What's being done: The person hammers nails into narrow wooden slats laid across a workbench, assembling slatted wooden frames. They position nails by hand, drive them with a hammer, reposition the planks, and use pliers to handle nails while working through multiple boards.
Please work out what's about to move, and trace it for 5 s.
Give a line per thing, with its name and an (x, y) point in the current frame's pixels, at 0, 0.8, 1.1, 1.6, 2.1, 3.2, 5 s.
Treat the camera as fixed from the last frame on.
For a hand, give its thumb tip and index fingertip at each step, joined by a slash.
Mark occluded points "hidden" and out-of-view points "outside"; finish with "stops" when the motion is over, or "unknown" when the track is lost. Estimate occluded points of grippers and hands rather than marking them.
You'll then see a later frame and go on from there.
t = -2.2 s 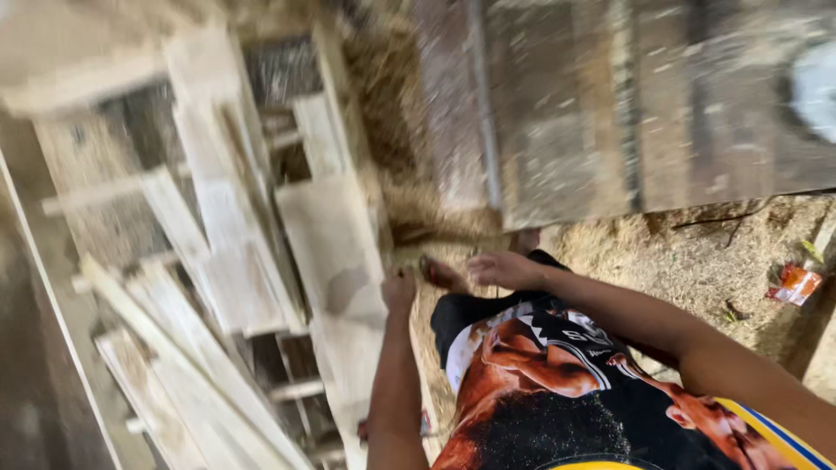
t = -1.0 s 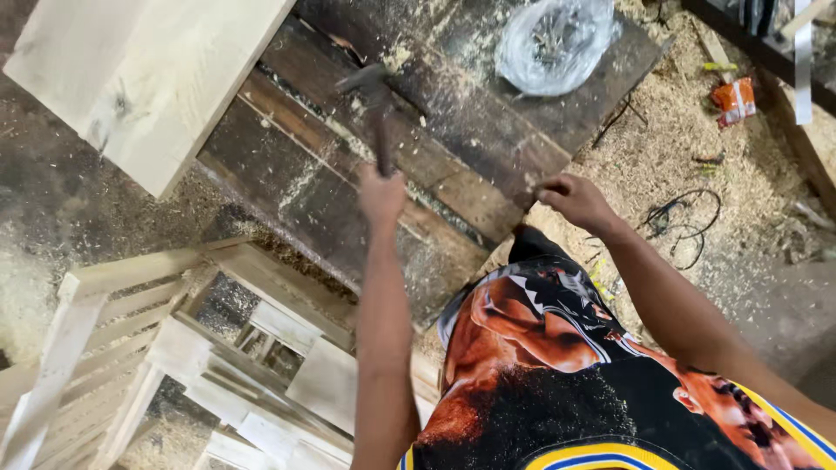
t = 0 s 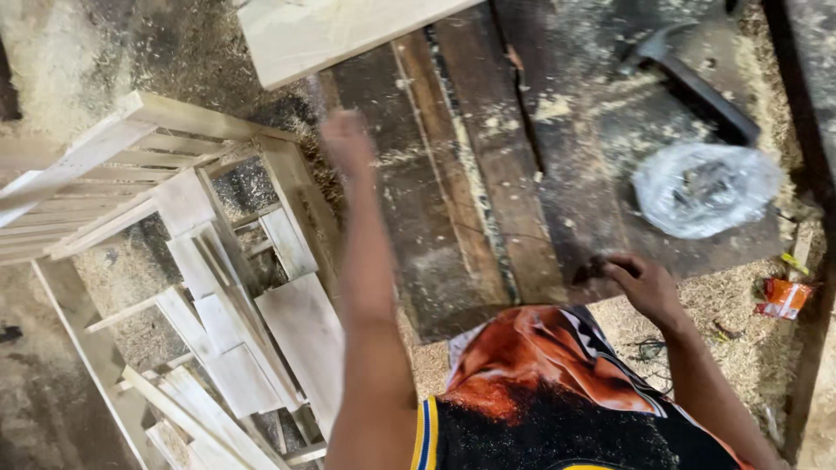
claw hammer: (692, 85) (692, 85) (692, 85) hidden hidden hidden (553, 122)
long pale wooden plank: (350, 31) (444, 86) (477, 163) (497, 247) (598, 265) (595, 270) (621, 252)
left hand: (344, 100)/(345, 115) (359, 220)/(357, 229) (395, 321)/(395, 309) (495, 396)/(510, 403) (639, 405)/(635, 384) (479, 272)/(459, 250) (607, 87)/(596, 81)
right hand: (609, 269)/(610, 260) (510, 129)/(511, 129) (495, 186)/(504, 166) (504, 192)/(519, 164) (571, 223)/(571, 203) (682, 191)/(703, 185) outside

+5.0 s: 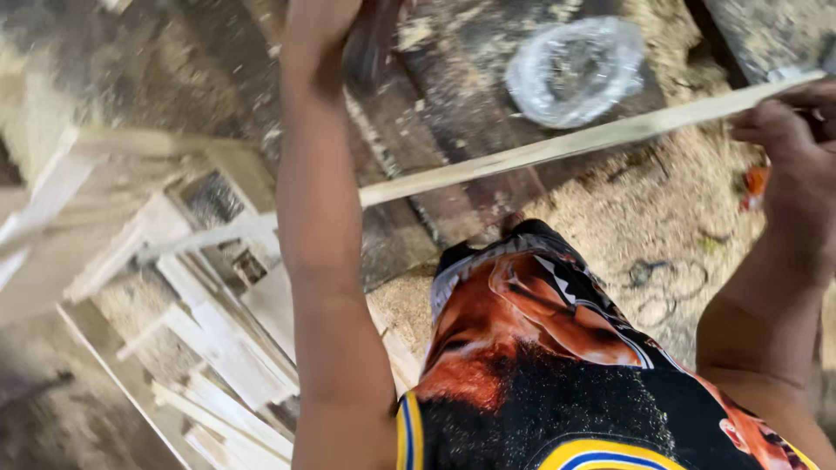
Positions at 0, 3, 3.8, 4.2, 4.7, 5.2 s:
claw hammer: (370, 39) (257, 265) (172, 338) (120, 301) (161, 286) (110, 286)
long pale wooden plank: (509, 159) (430, 179) (441, 170) (465, 164) (440, 163) (464, 151)
left hand: outside (282, 262)/(260, 261) (225, 301)/(214, 280) (155, 312)/(151, 288) (195, 289)/(216, 273) (249, 262)/(239, 258)
right hand: (759, 134)/(752, 133) (347, 176)/(350, 174) (354, 169)/(352, 165) (373, 176)/(363, 143) (403, 177)/(415, 156) (399, 176)/(412, 155)

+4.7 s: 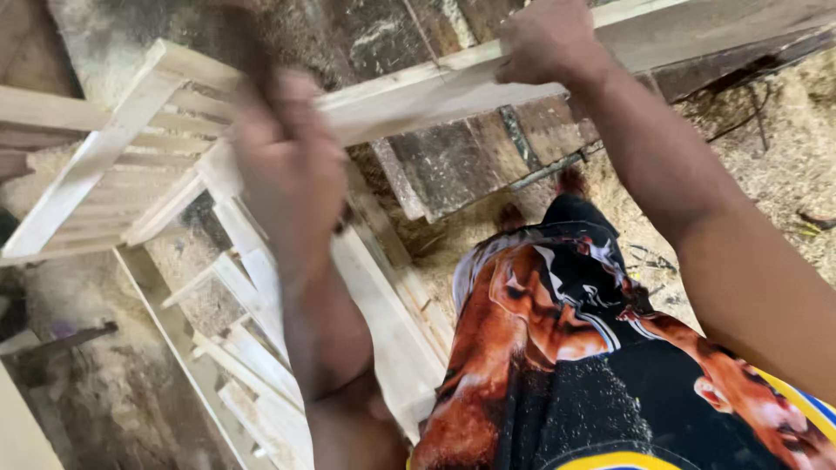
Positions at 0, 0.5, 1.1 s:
claw hammer: (265, 89) (199, 112) (402, 121)
long pale wooden plank: (549, 65) (581, 47) (585, 43)
left hand: (301, 104)/(315, 113) (346, 119)/(328, 129) (426, 118)/(392, 125)

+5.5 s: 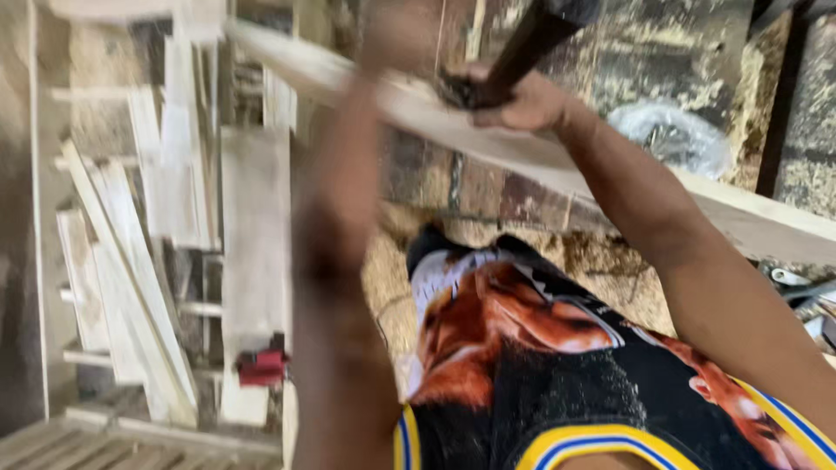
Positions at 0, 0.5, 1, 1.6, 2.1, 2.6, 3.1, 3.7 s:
claw hammer: (520, 55) (533, 82) (507, 54) (472, 116) (482, 102) (479, 64) (419, 260) (414, 259)
long pale wooden plank: (536, 146) (552, 170) (564, 172) (570, 137) (644, 125) (644, 125) (644, 125) hidden
metal nail: hidden hidden hidden hidden hidden (666, 70) (504, 190) (464, 157)
right hand: (471, 117)/(448, 78) (478, 133)/(460, 97) (503, 79)/(506, 32) (506, 70)/(511, 34) (570, 62)/(576, 51) (655, 72)/(664, 75) (521, 187)/(522, 181) (473, 160)/(476, 150)

